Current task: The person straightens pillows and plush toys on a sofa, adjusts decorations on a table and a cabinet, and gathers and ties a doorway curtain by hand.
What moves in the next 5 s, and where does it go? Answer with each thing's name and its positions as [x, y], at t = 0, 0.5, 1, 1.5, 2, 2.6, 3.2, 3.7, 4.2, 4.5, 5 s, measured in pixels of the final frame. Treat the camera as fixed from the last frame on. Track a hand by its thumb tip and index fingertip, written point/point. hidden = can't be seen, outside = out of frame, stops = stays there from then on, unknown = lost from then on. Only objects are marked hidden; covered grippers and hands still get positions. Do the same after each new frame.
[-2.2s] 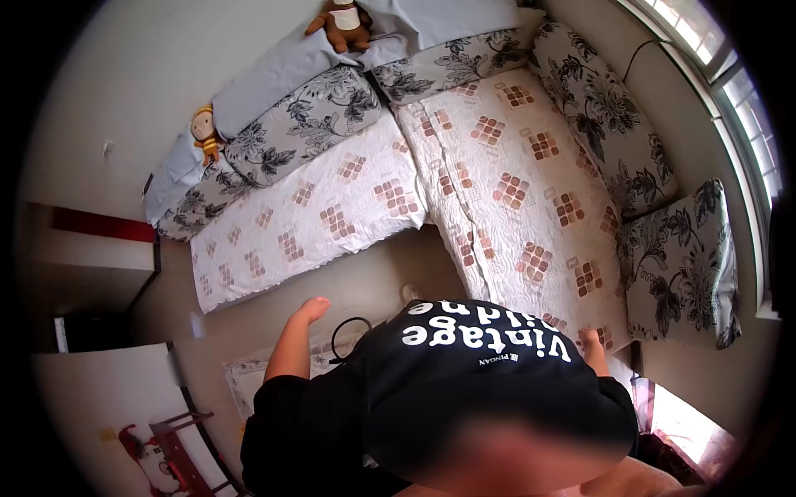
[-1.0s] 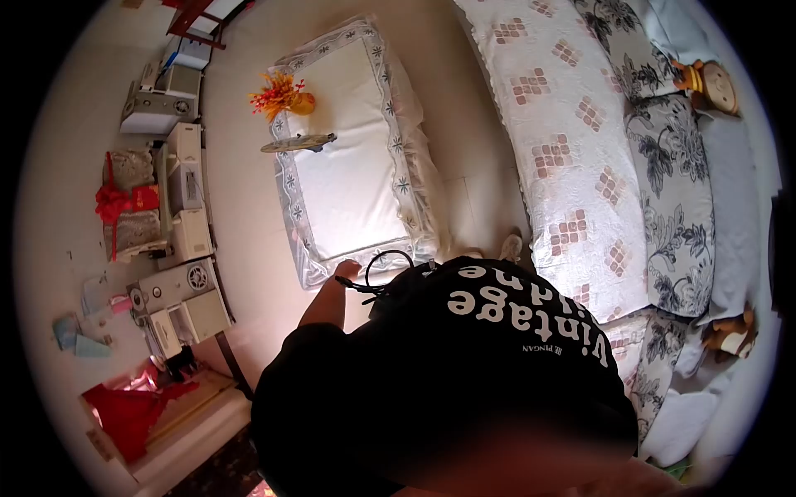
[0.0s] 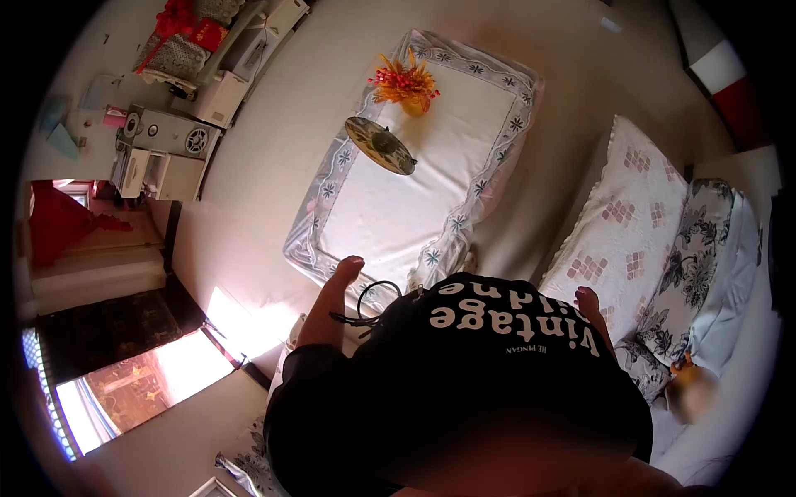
left hand: [363, 267]/[363, 264] [367, 201]/[369, 200] [408, 130]/[402, 129] [407, 116]/[408, 120] [402, 98]/[396, 101] [396, 98]/[397, 100] [400, 92]/[396, 96] [375, 71]/[368, 77] [385, 67]/[381, 74] [381, 68]/[374, 73] [484, 34]/[483, 35]
right hand: [575, 296]/[575, 290] [595, 200]/[594, 197] [569, 127]/[570, 128] [537, 113]/[536, 114] [473, 78]/[471, 78] [410, 60]/[408, 58] [434, 58]/[431, 52] [464, 55]/[461, 52] [517, 64]/[517, 65] [553, 74]/[556, 80] [632, 159]/[632, 162]

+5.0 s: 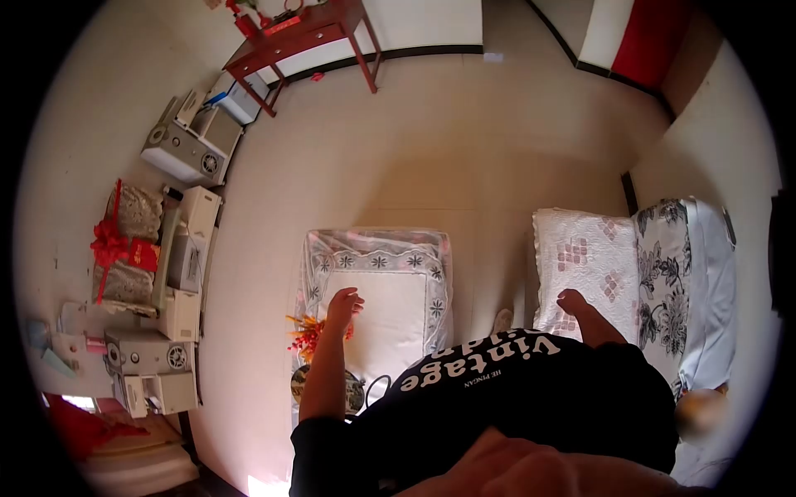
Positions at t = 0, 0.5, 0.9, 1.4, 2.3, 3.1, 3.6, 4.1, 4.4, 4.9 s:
left hand: [354, 295]/[356, 289] [471, 239]/[473, 237] [484, 148]/[488, 151] [524, 98]/[529, 102] [403, 68]/[408, 68] [306, 98]/[306, 97] [263, 127]/[263, 128] [204, 177]/[204, 176] [190, 195]/[190, 197] [183, 221]/[183, 224]
right hand: [557, 301]/[559, 299] [606, 317]/[605, 314] [596, 291]/[594, 295] [587, 275]/[589, 278] [571, 183]/[572, 181] [463, 96]/[464, 95] [328, 107]/[330, 108] [307, 119]/[308, 119] [277, 136]/[279, 135] [213, 216]/[215, 218]

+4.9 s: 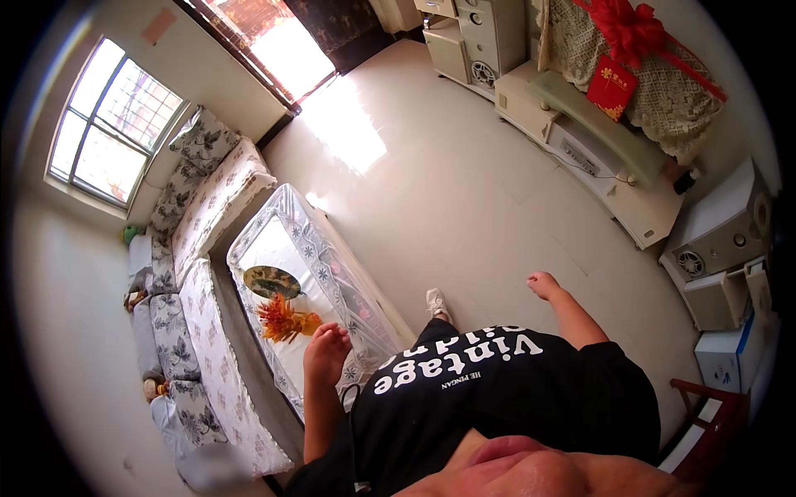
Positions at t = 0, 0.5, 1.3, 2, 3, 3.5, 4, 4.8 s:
cream lace TV cover: [628, 77] [628, 77] [628, 77] [628, 77] [628, 77] [610, 70] [602, 62] [597, 62]
left hand: [327, 332]/[333, 324] [277, 214]/[282, 209] [318, 84]/[323, 82] [348, 28]/[352, 27] outside outside outside outside/[525, 0]
right hand: [530, 282]/[531, 279] [521, 252]/[524, 253] [513, 171]/[517, 175] [495, 104]/[497, 109] [540, 35]/[552, 42] [544, 7]/[546, 11] outside/[535, 1] outside

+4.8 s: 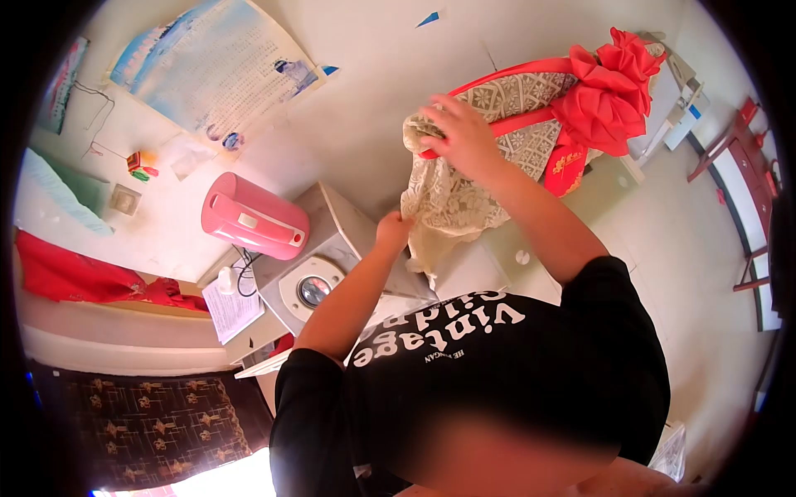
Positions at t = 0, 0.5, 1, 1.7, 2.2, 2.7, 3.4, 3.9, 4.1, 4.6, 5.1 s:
cream lace TV cover: [498, 155] [494, 149] [481, 154] [469, 149] [490, 147] stops
large red ribbon bow: [607, 93] [607, 93] [607, 93] [617, 100] [630, 113] [630, 113] [642, 97] [638, 89] [638, 89] [609, 86] [607, 87]
left hand: [412, 221]/[408, 224] [403, 230]/[401, 233] [411, 217]/[409, 212] [410, 143]/[401, 134] [448, 190]/[446, 180] [504, 281]/[509, 274] [595, 209]/[596, 189] [619, 152]/[612, 121] [624, 144]/[621, 112] [610, 121]/[608, 106] [585, 101]/[585, 95]
right hand: [434, 132]/[432, 115] [426, 138]/[426, 136] [538, 107]/[545, 89] [508, 143]/[509, 132] [547, 244]/[547, 237] [594, 302]/[594, 296] [656, 133]/[662, 118] [642, 131]/[642, 113] [664, 113]/[665, 103] [643, 79]/[637, 75] [644, 91]/[642, 92]

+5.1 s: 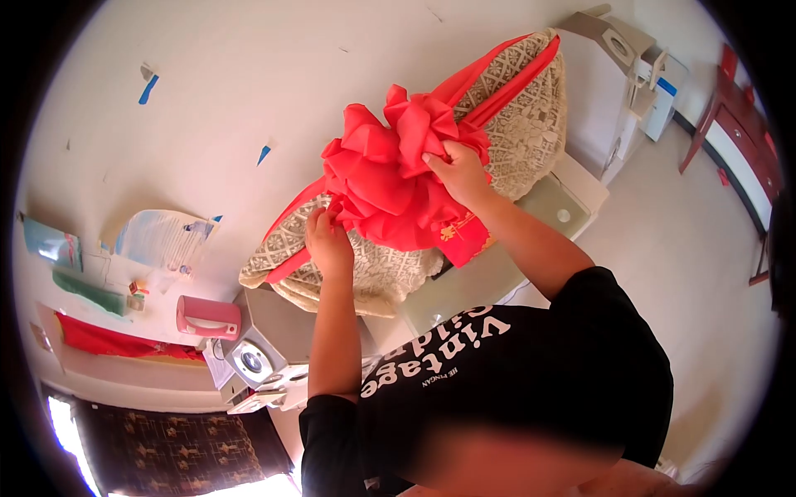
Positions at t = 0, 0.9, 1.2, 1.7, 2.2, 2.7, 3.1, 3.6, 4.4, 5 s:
large red ribbon bow: [396, 170] [414, 169] [413, 171] [413, 167] [413, 169] [413, 169] [413, 169] [413, 169] hidden hidden
left hand: [335, 222]/[334, 215] [336, 241]/[328, 227] [331, 247]/[323, 233] [313, 250]/[303, 237] [330, 259]/[313, 242] [335, 318]/[320, 301] [325, 388]/[313, 372] [308, 478]/[299, 468] outside outside
right hand: [429, 158]/[435, 157] [496, 101]/[495, 109] [500, 113]/[499, 118] [524, 159]/[522, 162] [551, 219]/[550, 222] [516, 239]/[515, 240] [463, 277]/[462, 275] [359, 385]/[361, 385] [313, 430]/[314, 427] [305, 482]/[306, 480]

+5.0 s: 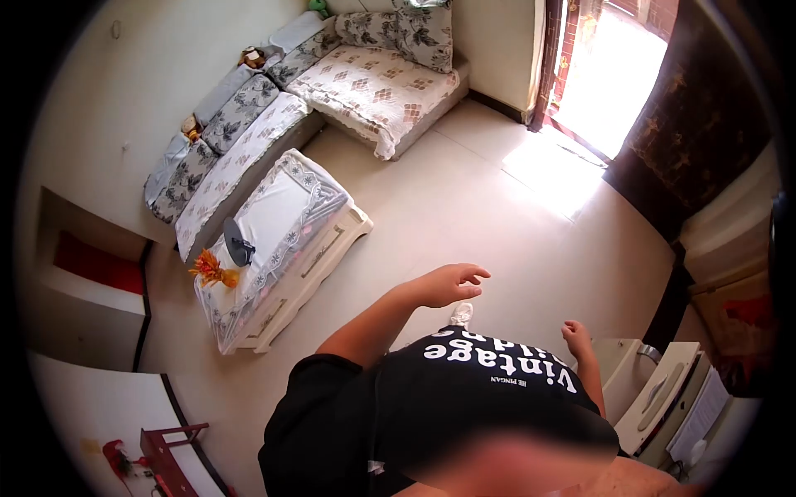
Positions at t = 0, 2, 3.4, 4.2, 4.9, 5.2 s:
left hand: [478, 290]/[487, 277] [704, 163]/[709, 169] unknown
right hand: [563, 329]/[565, 324] [726, 279]/[725, 284] unknown

